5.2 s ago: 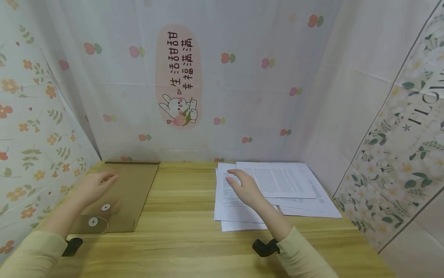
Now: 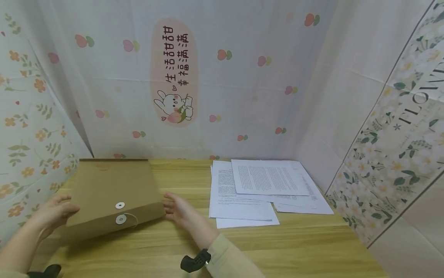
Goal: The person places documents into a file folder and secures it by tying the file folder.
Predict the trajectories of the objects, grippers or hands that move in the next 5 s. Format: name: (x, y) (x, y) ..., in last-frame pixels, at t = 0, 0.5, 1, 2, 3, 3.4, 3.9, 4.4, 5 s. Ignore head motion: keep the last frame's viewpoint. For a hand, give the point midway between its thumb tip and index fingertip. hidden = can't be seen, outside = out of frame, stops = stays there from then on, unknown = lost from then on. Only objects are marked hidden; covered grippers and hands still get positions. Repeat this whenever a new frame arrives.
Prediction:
brown string-tie file folder: (114, 193) (121, 193) (130, 193) (147, 198) stops
right hand: (166, 196) (176, 193) unknown

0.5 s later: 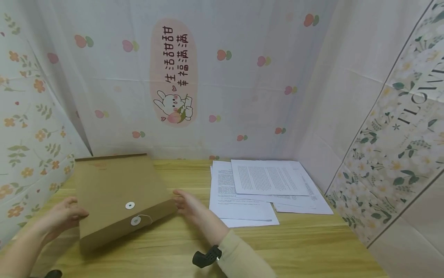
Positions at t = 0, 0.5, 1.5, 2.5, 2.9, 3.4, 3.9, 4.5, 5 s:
brown string-tie file folder: (121, 193) (130, 194) (147, 198) stops
left hand: (80, 207) (101, 216) (127, 225) (131, 230) (131, 229) (136, 223) (161, 221) (171, 224) (172, 219)

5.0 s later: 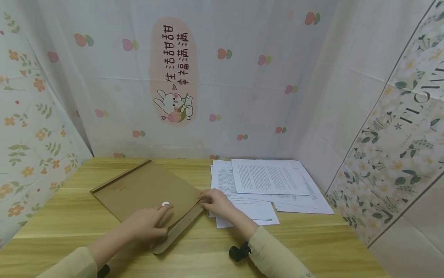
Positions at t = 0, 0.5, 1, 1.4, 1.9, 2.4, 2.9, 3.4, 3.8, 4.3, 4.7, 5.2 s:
left hand: (172, 218) (171, 224) (171, 217) (170, 222) (169, 223) (169, 220) (172, 219) (175, 229) (184, 213) (205, 193) (220, 187) (230, 180)
right hand: (201, 203) (199, 207) (197, 208) (197, 208) (197, 209) (197, 208) (201, 208) (205, 207) (223, 194) (256, 176) (280, 172) (298, 176)

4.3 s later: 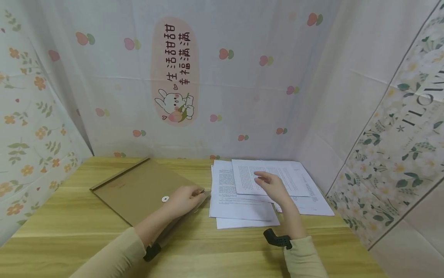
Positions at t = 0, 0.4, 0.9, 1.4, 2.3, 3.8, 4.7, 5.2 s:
left hand: (206, 193) (221, 187) (231, 181) (232, 178) (236, 181) (246, 191) (248, 187) (255, 191)
right hand: (257, 177) (281, 173) (299, 177) (308, 182) (307, 187) (297, 190) (289, 183) (294, 180)

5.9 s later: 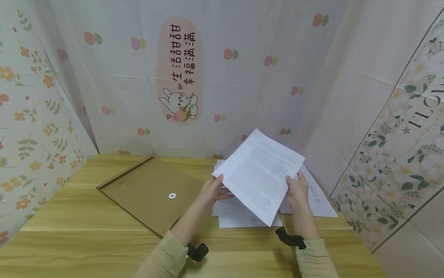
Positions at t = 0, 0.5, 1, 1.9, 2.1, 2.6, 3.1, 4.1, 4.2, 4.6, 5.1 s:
thin stack of white printed pages: (261, 175) (246, 187) (231, 198) (210, 170) (212, 172) (215, 183) (225, 188) (239, 204) (240, 204) (242, 206) (242, 210)
left hand: (230, 175) (217, 184) (212, 190) (193, 174) (194, 174) (168, 166) (175, 178) (182, 215) (182, 215) (180, 214) (186, 215)
right hand: (296, 172) (278, 172) (260, 180) (249, 194) (248, 196) (257, 199) (269, 198) (281, 206) (282, 206) (284, 207) (284, 212)

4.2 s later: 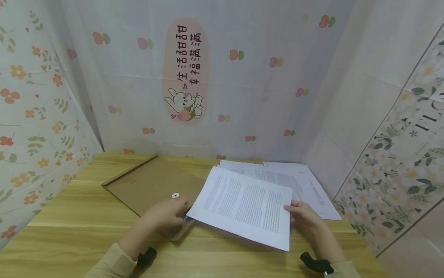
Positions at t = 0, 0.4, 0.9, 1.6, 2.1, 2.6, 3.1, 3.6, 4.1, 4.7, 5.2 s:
thin stack of white printed pages: (243, 204) (245, 207) (245, 211) (238, 211) (223, 210) (215, 211) (208, 209) (204, 208) (203, 207) (201, 204) (197, 201)
right hand: (285, 208) (287, 209) (287, 213) (281, 213) (268, 213) (260, 212) (253, 213) (244, 211) (229, 206) (219, 200) (211, 196)

